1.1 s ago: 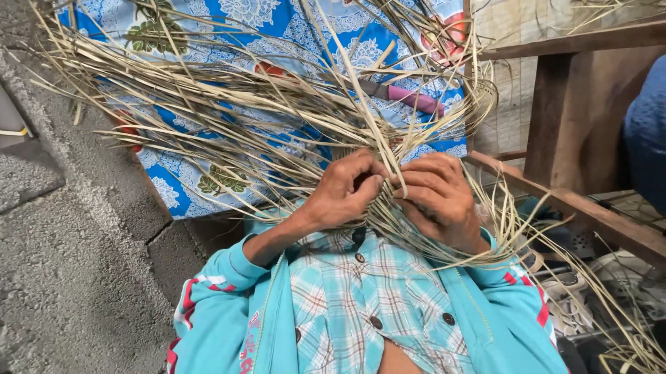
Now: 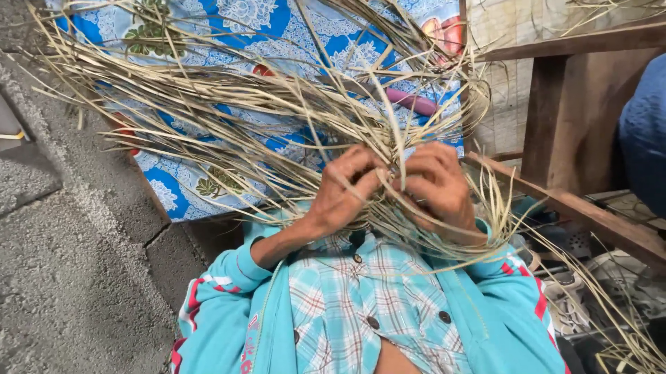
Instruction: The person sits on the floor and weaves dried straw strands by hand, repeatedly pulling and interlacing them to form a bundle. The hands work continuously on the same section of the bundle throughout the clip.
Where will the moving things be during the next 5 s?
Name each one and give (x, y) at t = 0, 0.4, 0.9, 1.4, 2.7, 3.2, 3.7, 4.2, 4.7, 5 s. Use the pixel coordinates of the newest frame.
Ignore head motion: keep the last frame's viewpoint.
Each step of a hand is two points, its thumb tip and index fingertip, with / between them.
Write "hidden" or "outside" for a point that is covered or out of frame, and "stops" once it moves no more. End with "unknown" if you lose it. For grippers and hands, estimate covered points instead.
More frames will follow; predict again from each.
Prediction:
left hand: (381, 172)/(385, 177) (384, 175)/(387, 181) (387, 174)/(387, 183) (391, 184)/(380, 193) (398, 186)/(388, 190) (398, 192)/(389, 187) (394, 176)/(397, 180) (400, 176)/(400, 176) (402, 178)/(394, 186) (403, 177)/(393, 186)
right hand: (387, 192)/(391, 186) (400, 188)/(405, 184) (395, 189)/(393, 185) (391, 174)/(390, 172) (394, 169)/(396, 165) (393, 218)/(382, 203) (441, 188)/(423, 176) (401, 174)/(409, 171) (401, 176)/(407, 175) (405, 177)/(410, 181)

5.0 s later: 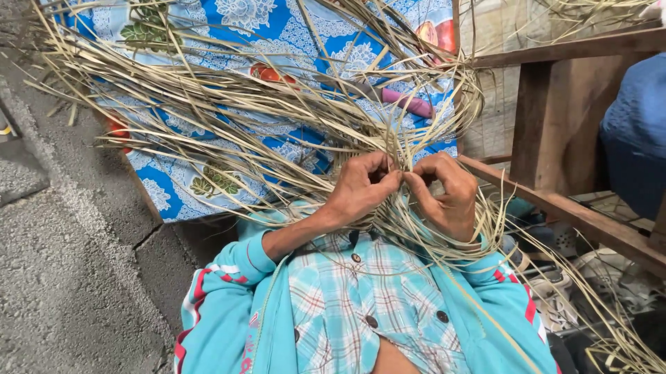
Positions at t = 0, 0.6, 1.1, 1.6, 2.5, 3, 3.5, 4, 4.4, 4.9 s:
partly woven bundle of dried straw: (366, 148) (369, 149) (375, 140) (371, 141) (360, 152) (334, 125) (336, 121) (349, 126) (335, 127) (340, 131)
left hand: (403, 173)/(393, 182) (404, 176)/(397, 183) (389, 156)/(373, 163) (389, 131)/(390, 140) (322, 168)/(349, 179) (202, 40)/(209, 31) (345, 154)/(310, 122) (355, 154)/(341, 156) (352, 148)/(318, 139) (354, 158)/(344, 159)
right hand: (406, 172)/(411, 176) (665, 157)/(649, 140) (249, 161)/(258, 159) (361, 191)/(380, 115) (384, 207)/(386, 211) (367, 177)/(357, 155) (351, 192)/(343, 170) (420, 201)/(420, 165) (482, 204)/(492, 169) (393, 152)/(384, 133)

